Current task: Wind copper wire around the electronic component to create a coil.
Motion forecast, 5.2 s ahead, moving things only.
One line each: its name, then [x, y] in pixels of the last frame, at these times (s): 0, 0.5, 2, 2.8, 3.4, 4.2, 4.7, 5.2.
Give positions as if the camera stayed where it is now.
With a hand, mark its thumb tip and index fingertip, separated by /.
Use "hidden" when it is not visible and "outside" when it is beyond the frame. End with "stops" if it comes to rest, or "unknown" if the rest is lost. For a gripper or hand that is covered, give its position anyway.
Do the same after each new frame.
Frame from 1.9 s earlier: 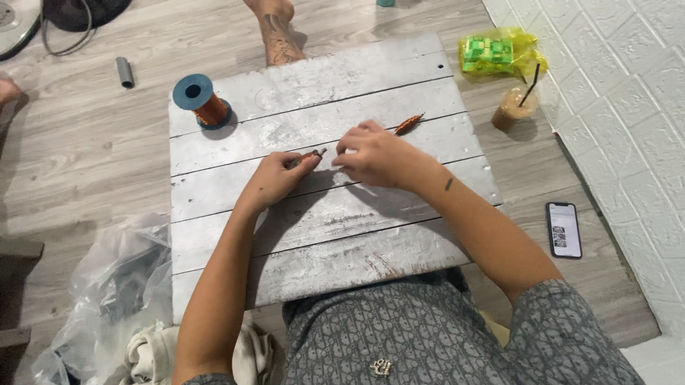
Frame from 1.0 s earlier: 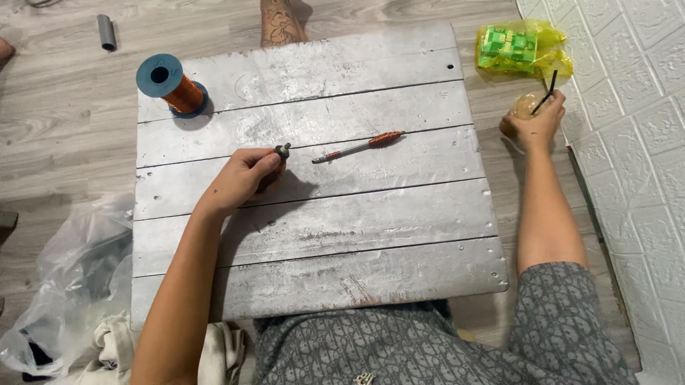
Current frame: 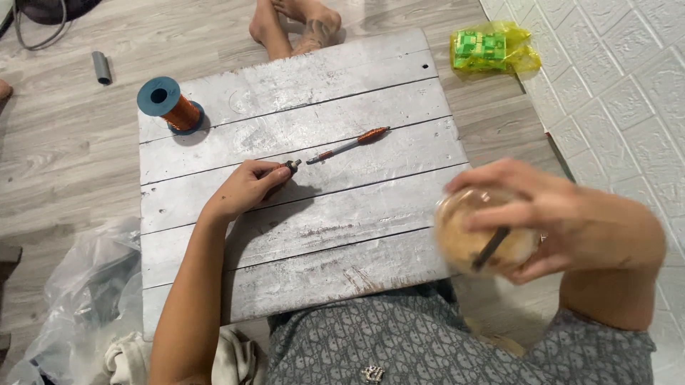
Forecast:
dark cylindrical component with copper coil: [284, 169] [284, 172] [281, 165] [296, 168] [286, 146] [280, 153] [292, 186] [286, 169]
plastic cup of iced coffee with straw: [487, 231] [379, 377] [507, 130] [486, 155] stops
left hand: [290, 169]/[269, 191] [292, 170]/[267, 193] [288, 160]/[277, 186] [304, 164]/[285, 188] [287, 138]/[295, 163] [294, 150]/[291, 174] [303, 192]/[285, 208] [299, 177]/[279, 176]
right hand: [502, 281]/[472, 226] outside [504, 130]/[529, 94] [537, 128]/[565, 97] [318, 120]/[317, 118] [301, 164]/[306, 178] [298, 171]/[298, 170] [299, 170]/[296, 167]

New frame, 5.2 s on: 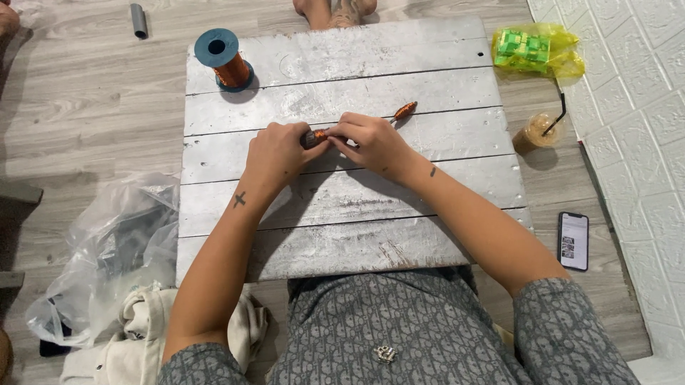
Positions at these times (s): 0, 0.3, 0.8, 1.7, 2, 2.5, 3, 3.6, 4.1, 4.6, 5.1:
dark cylindrical component with copper coil: [315, 138] [306, 120] [282, 97] [212, 65] [185, 66] [132, 73] [110, 99] [113, 105] [113, 88] [247, 77] [314, 114]
orange and silver pen: [395, 119] [388, 122] [345, 115] [377, 80] [397, 66] [410, 57] [448, 46] [472, 19] [451, 42] [441, 71] [441, 71]
left hand: [328, 147]/[306, 145] [324, 123]/[308, 122] [289, 87]/[294, 114] [209, 58]/[228, 89] [172, 53]/[199, 81] [107, 54]/[149, 80] [80, 82]/[122, 98] [86, 89]/[126, 107] [88, 74]/[129, 95] [250, 66]/[256, 96] [331, 119]/[317, 122]
right hand: [331, 138]/[329, 135] [331, 133]/[321, 119] [343, 119]/[338, 106] [383, 82]/[383, 78] [399, 68]/[403, 65] [417, 53]/[422, 55] [452, 44]/[458, 43] [482, 26]/[484, 30] [453, 49]/[459, 53] [382, 94]/[382, 63] [337, 134]/[332, 133]

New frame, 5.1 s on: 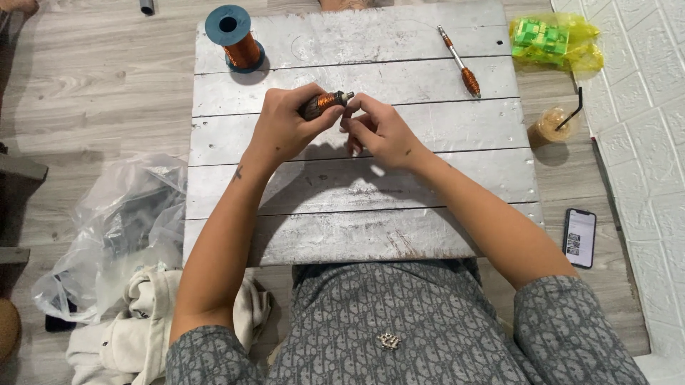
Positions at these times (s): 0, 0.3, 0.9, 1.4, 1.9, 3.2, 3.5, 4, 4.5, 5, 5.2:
dark cylindrical component with copper coil: [322, 104] [326, 130] [327, 121] [334, 136] [348, 140] [346, 124] [351, 126] [321, 93] [340, 131] [341, 147] [336, 142]
left hand: [340, 109]/[325, 112] [342, 139]/[332, 137] [331, 139]/[318, 120] [332, 155]/[328, 140] [342, 160]/[340, 127] [342, 143]/[339, 115] [346, 146]/[344, 118] [336, 110]/[316, 84] [336, 153]/[329, 127] [343, 164]/[340, 143] [340, 157]/[331, 143]
right hand: [346, 125]/[341, 124] [347, 133]/[348, 132] [342, 131]/[347, 129] [348, 132]/[347, 125] [357, 120]/[365, 121] [356, 125]/[356, 127] [365, 113]/[369, 115] [351, 116]/[347, 116] [353, 120]/[356, 119] [349, 117]/[349, 121] [348, 121]/[354, 126]

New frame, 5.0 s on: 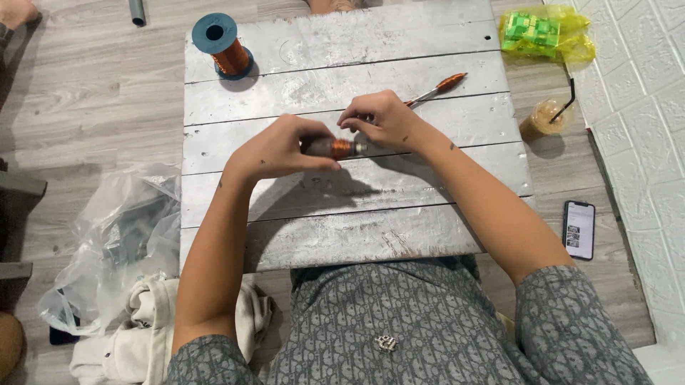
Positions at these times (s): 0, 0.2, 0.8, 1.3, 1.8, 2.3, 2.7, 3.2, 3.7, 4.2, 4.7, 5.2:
dark cylindrical component with copper coil: [334, 148] [330, 143] [319, 111] [271, 79] [196, 65] [102, 88] [107, 88] [160, 68] [107, 76] [98, 76] [163, 64] [304, 93]
orange and silver pen: [428, 94] [428, 94] [428, 94] [357, 105] [405, 73] [451, 59] [446, 43] [469, 41] [484, 39] [482, 36] [442, 53] [454, 72]
left hand: [336, 165]/[333, 143] [334, 158]/[325, 144] [333, 117]/[320, 115] [277, 70]/[283, 89] [189, 45]/[211, 67] [65, 69]/[110, 80] [73, 72]/[118, 84] [140, 43]/[173, 67] [101, 56]/[128, 87] [96, 58]/[124, 90] [171, 50]/[186, 75] [318, 95]/[310, 97]
right hand: [341, 118]/[342, 122] [340, 122]/[346, 126] [334, 125]/[337, 129] [352, 107]/[349, 98] [397, 76]/[398, 66] [446, 55]/[440, 50] [432, 60]/[447, 14] [471, 43]/[467, 45] [483, 45]/[477, 36] [483, 43]/[479, 33] [454, 63]/[451, 70] [335, 129]/[324, 129]

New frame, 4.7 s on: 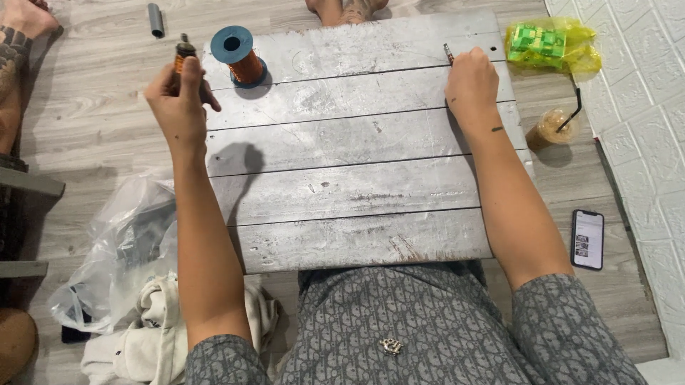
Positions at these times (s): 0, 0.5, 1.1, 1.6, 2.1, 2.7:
dark cylindrical component with copper coil: [186, 71] [318, 100] [329, 107] [351, 152] [332, 118] [332, 127]
orange and silver pen: [453, 63] [465, 80] stops
left hand: [194, 58]/[206, 81] [331, 102]/[323, 104] [349, 113]/[340, 111] [360, 163]/[346, 161] [341, 137]/[333, 133] [348, 149]/[339, 149]
right hand: [464, 73]/[461, 80] [347, 134]/[337, 135] [344, 133]/[337, 135] [356, 129]/[369, 132] [352, 133]/[347, 127] [355, 125]/[353, 123]

